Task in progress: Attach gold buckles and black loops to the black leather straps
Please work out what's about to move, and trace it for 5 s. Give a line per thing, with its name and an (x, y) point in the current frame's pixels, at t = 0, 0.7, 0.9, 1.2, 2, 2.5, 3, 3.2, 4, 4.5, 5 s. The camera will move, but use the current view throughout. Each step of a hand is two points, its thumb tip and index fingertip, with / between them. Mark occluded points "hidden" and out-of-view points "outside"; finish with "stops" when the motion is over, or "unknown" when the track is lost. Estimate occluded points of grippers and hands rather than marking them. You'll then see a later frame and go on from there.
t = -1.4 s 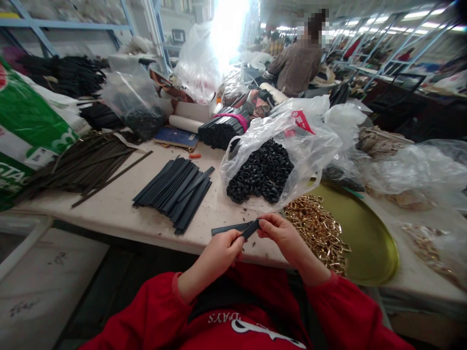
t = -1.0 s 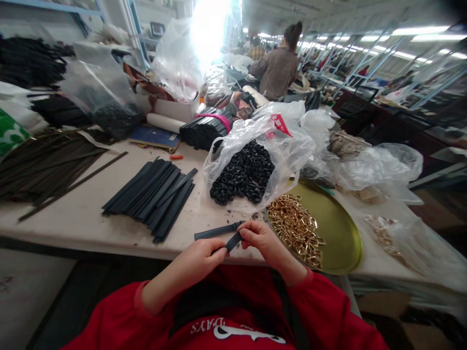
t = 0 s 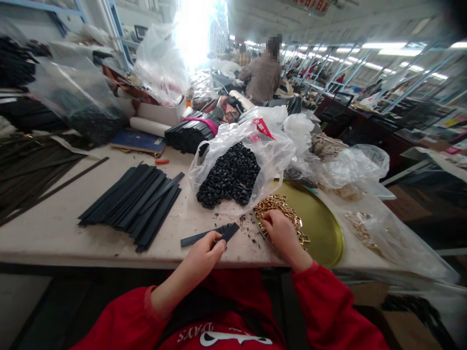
black leather strap: (220, 238) (214, 240) (213, 236) (221, 242) (222, 250) (224, 248) (222, 248) (223, 250) (222, 249) (220, 234) (213, 222)
gold buckle: hidden hidden (226, 230) (225, 235) (224, 246) (219, 250) (218, 248) (220, 255) (223, 249) hidden hidden
left hand: (225, 240)/(225, 247) (231, 231)/(226, 241) (228, 235)/(226, 239) (227, 249)/(228, 247) (227, 255)/(229, 252) (226, 254)/(221, 261) (222, 253)/(221, 261) (221, 255)/(220, 264) (226, 254)/(220, 264) (223, 236)/(226, 234) (217, 220)/(218, 231)
right hand: (263, 220)/(262, 222) (234, 239)/(223, 226) (229, 236)/(224, 229) (219, 256)/(215, 246) (228, 245)/(225, 242) (229, 244)/(230, 250) (223, 248)/(221, 247) (224, 252)/(224, 253) (226, 245)/(229, 249) (234, 222)/(229, 228) (234, 211)/(233, 214)

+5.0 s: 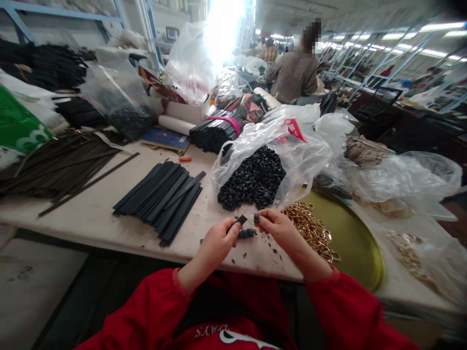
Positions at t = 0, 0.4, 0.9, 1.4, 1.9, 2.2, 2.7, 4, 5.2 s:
black leather strap: (235, 227) (237, 245) (242, 260) (244, 258) (241, 267) (243, 271) (248, 292) (243, 280) (223, 246)
gold buckle: hidden hidden hidden (238, 251) (250, 260) (263, 256) hidden hidden (255, 231)
small black loop: (256, 219) (246, 241) (245, 254) (247, 257) (246, 264) (250, 267) (249, 287) (246, 277) hidden
left hand: (239, 226)/(240, 236) (242, 249)/(242, 258) (240, 261)/(247, 260) (243, 256)/(239, 249) (245, 267)/(242, 262) (251, 275)/(249, 269) (250, 295)/(251, 285) (243, 288)/(244, 297) (188, 199)/(191, 199)
right hand: (257, 217)/(255, 219) (250, 242)/(245, 244) (244, 256)/(248, 257) (255, 253)/(249, 256) (255, 274)/(252, 274) (254, 257)/(259, 258) (253, 287)/(248, 286) (250, 277)/(244, 270) (253, 218)/(249, 215)

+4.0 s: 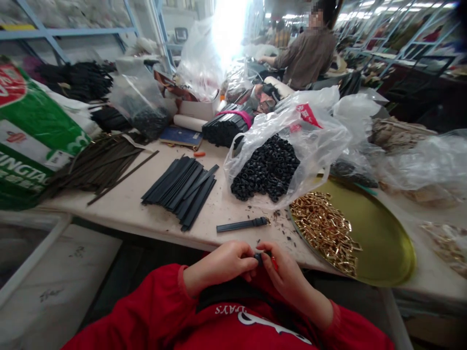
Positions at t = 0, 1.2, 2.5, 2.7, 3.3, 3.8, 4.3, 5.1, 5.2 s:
black leather strap: (255, 257) (238, 229) stops
black leather strap: hidden (206, 184) (246, 230) (252, 236) (253, 229) (261, 229) (261, 231) (257, 229) (255, 230)
small black loop: hidden hidden (258, 223) (255, 237) hidden hidden hidden hidden hidden
left hand: (256, 265)/(257, 273) (203, 189)/(206, 189) (245, 234)/(244, 243) (252, 242)/(250, 252) (251, 232)/(253, 234) (263, 231)/(259, 240) (269, 236)/(260, 240) (259, 234)/(252, 240) (258, 234)/(251, 241)
right hand: (262, 257)/(256, 251) (264, 205)/(261, 203) (261, 223)/(260, 220) (256, 239)/(256, 233) (301, 210)/(301, 211) (301, 212)/(304, 209) (302, 207)/(302, 207) (281, 225)/(279, 227) (279, 229)/(278, 227)

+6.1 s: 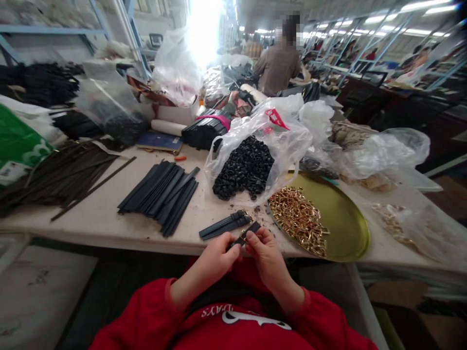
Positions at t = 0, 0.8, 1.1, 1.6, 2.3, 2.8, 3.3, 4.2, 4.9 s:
black leather strap: (242, 239) (240, 239) (239, 246) (231, 220) (229, 218) (226, 226) (226, 232) (228, 238) (238, 250)
small black loop: hidden hidden hidden (252, 196) (237, 213) (234, 220) (234, 227) (241, 241) (241, 249)
left hand: (240, 246)/(241, 251) (240, 244)/(237, 251) (243, 249)/(238, 259) (234, 223)/(236, 225) (230, 217)/(231, 222) (228, 226)/(230, 227) (230, 233)/(234, 236) (234, 240)/(229, 239) (242, 255)/(245, 250)
right hand: (248, 233)/(253, 239) (246, 234)/(246, 239) (240, 243)/(246, 243) (254, 198)/(252, 199) (239, 212)/(242, 212) (241, 219)/(243, 217) (238, 228)/(235, 222) (239, 239)/(236, 242) (247, 249)/(244, 251)

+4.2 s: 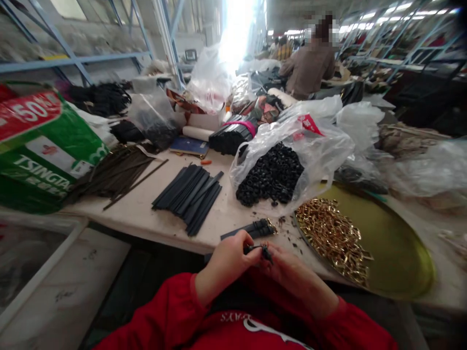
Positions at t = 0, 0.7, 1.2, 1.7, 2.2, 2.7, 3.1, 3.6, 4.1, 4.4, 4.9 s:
black leather strap: (252, 249) (261, 262) (261, 278) (260, 282) (263, 276) (265, 267) (265, 261) (269, 257) (270, 241) (252, 244) (253, 244)
gold buckle: (263, 248) hidden hidden hidden hidden hidden hidden hidden (278, 238) (278, 234) (282, 237)
small black loop: (266, 254) (265, 263) (265, 280) (265, 282) (267, 277) (267, 266) hidden hidden hidden hidden hidden
left hand: (258, 252)/(252, 250) (266, 270)/(269, 264) (261, 287)/(272, 277) (264, 292)/(260, 302) (262, 281)/(259, 296) (264, 273)/(262, 286) (268, 264)/(266, 279) (274, 262)/(269, 275) (274, 245)/(270, 242) (213, 206)/(209, 206) (212, 207)/(213, 206)
right hand: (265, 252)/(260, 254) (272, 264)/(268, 265) (273, 278)/(269, 282) (274, 281)/(268, 276) (274, 277)/(268, 272) (275, 267)/(270, 262) (272, 264)/(265, 258) (277, 259)/(270, 255) (277, 241)/(277, 242) (272, 234)/(275, 230) (287, 218)/(287, 212)

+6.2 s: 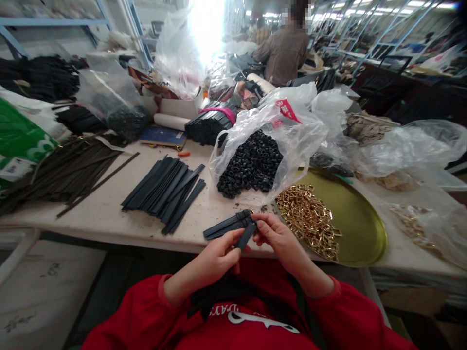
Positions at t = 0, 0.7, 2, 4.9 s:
black leather strap: (242, 242) (234, 266) (251, 253) (201, 220)
small black loop: (255, 223) (251, 240) (256, 249) (235, 186)
left hand: (241, 253)/(248, 237) (244, 249)/(248, 261) (251, 253)/(252, 268) (206, 221)/(214, 224)
right hand: (258, 222)/(254, 220) (252, 237)/(247, 239) (259, 250)/(248, 247) (231, 185)/(233, 181)

